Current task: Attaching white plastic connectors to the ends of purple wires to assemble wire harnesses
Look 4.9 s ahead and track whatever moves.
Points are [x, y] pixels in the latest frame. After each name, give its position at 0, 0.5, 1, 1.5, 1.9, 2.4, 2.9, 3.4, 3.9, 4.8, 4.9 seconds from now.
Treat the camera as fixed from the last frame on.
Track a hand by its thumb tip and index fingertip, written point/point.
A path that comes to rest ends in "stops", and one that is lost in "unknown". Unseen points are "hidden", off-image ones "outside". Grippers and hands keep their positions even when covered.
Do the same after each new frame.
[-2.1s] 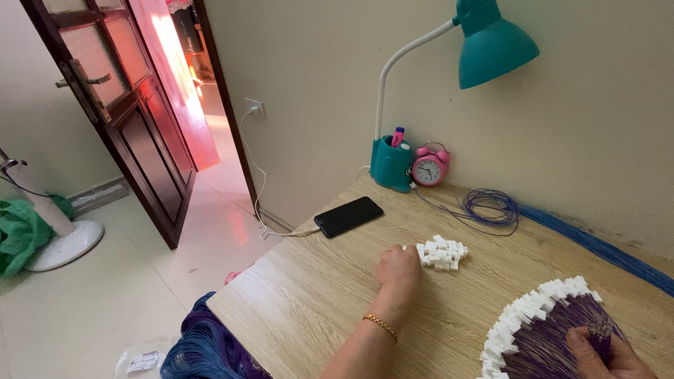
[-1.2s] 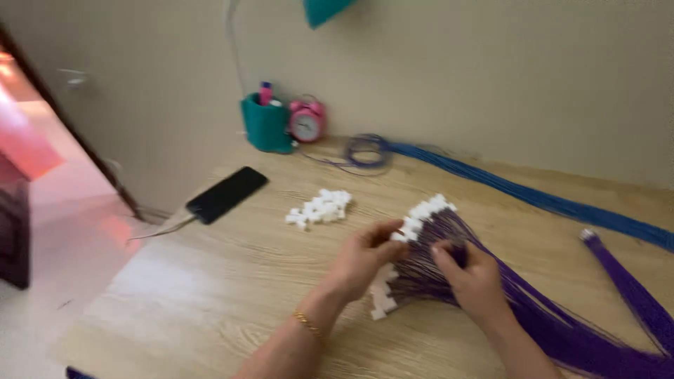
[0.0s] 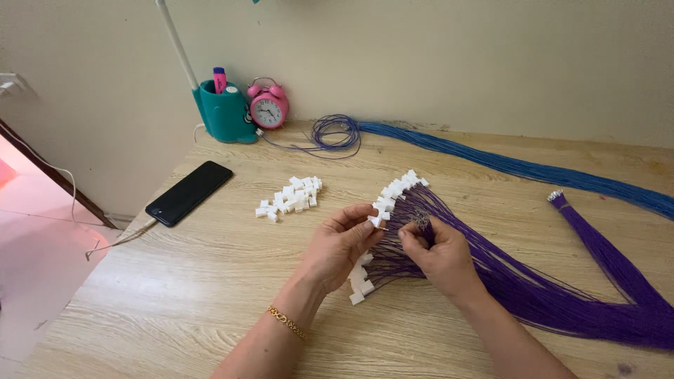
left hand: [373, 224]/[373, 209] [375, 226]/[373, 212] [378, 231]/[377, 217] [383, 232]/[381, 216] [386, 232]/[385, 219] [350, 216]/[351, 205] [282, 211]/[275, 207] [367, 220]/[372, 207] [387, 231]/[386, 224] [375, 222]/[377, 208] [375, 220]/[377, 209]
right hand: [404, 236]/[404, 233] [401, 235]/[402, 232] [399, 237]/[402, 236] [398, 237]/[401, 237] [398, 235]/[401, 236] [411, 224]/[408, 227] [404, 228]/[406, 232] [399, 229]/[400, 230] stops

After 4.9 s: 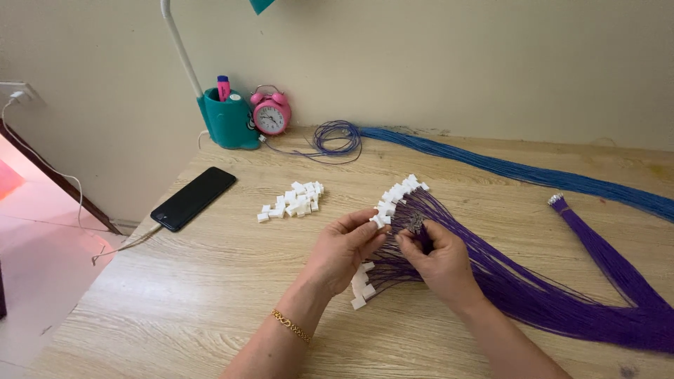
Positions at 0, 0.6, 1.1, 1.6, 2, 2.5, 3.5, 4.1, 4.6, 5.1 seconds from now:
white plastic connector: [377, 221] [384, 223] [388, 226] [388, 224] [389, 224] [394, 227] hidden hidden hidden hidden
white plastic connector: [262, 217] [262, 217] [262, 217] [262, 217] [262, 217] [262, 217] hidden hidden [376, 220] [375, 221]
left hand: [376, 224]/[377, 213] [377, 222]/[377, 223] [383, 225]/[382, 227] [385, 224]/[383, 223] [384, 225]/[383, 224] [392, 228]/[388, 228] [271, 217]/[270, 209] [383, 227]/[385, 223] [381, 226]/[385, 230] [368, 220]/[371, 213]
right hand: [399, 237]/[403, 235] [397, 237]/[402, 239] [397, 237]/[406, 245] [401, 233]/[407, 242] [402, 234]/[407, 241] [404, 234]/[408, 243] [409, 226]/[411, 238] [399, 235]/[395, 235] stops

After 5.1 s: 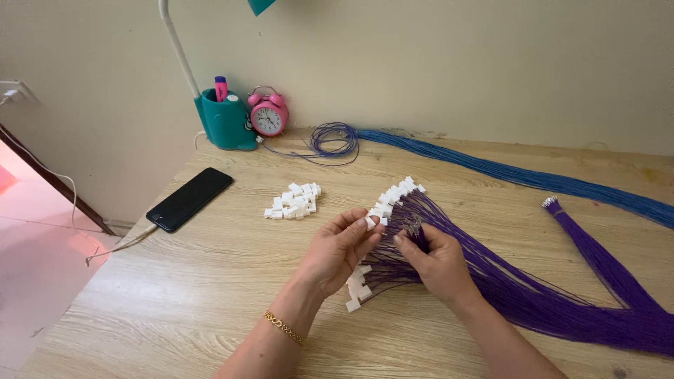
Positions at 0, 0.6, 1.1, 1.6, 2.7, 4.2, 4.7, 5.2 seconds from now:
white plastic connector: [371, 222] [371, 226] [374, 231] [375, 230] [375, 231] [383, 234] stops
left hand: [365, 221]/[367, 215] [371, 232]/[377, 214] [373, 232]/[378, 222] [371, 230]/[378, 221] [371, 230]/[378, 221] [379, 235]/[383, 227] stops

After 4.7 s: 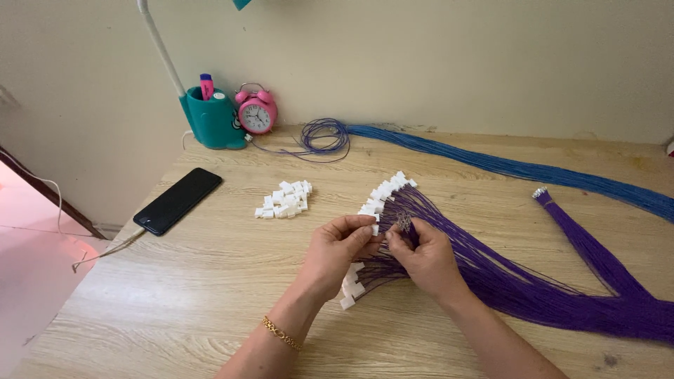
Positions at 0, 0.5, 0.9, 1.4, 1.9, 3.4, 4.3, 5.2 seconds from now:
white plastic connector: [374, 230] [375, 230] [350, 237] [352, 237] [396, 292] hidden hidden hidden
left hand: [369, 231]/[372, 223] [372, 232]/[374, 225] [372, 231]/[376, 224] [372, 228]/[374, 227] [313, 202]/[315, 197] [372, 221]/[372, 208] [374, 222]/[376, 212] [381, 224]/[378, 214]

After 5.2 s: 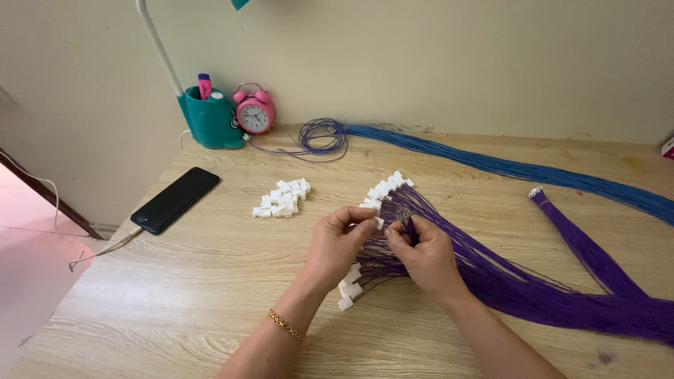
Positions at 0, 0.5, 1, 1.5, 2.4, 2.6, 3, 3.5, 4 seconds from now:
white plastic connector: [379, 223] [349, 231] [354, 228] [352, 225] hidden hidden hidden hidden hidden
white plastic connector: hidden hidden hidden hidden hidden hidden hidden [345, 202] [374, 218]
left hand: [376, 222]/[374, 212] [372, 224]/[376, 215] [380, 221]/[384, 217] [370, 219]/[373, 218] [296, 218]/[298, 214] [296, 217]/[298, 211] [296, 216]/[297, 204] [350, 212]/[348, 199] [373, 227]/[377, 206]

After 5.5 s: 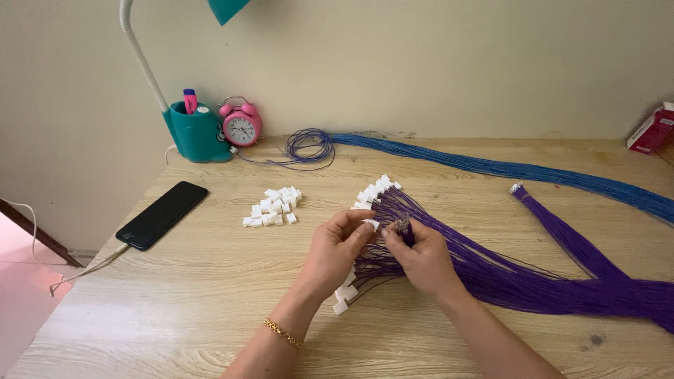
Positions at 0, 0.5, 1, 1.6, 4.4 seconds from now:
bundle of purple wires: [468, 267] [466, 266] [464, 265] [467, 264] [480, 238]
white plastic connector: [372, 224] [359, 222] [349, 232] [339, 227] hidden
left hand: [373, 227]/[374, 214] [360, 227]/[365, 219] [377, 225]/[378, 220] [358, 217]/[361, 218] [312, 208]/[312, 194]
right hand: [386, 232]/[387, 235] [384, 225]/[380, 228] [378, 237]/[375, 238] [387, 227]/[388, 234] [384, 212]/[383, 222]

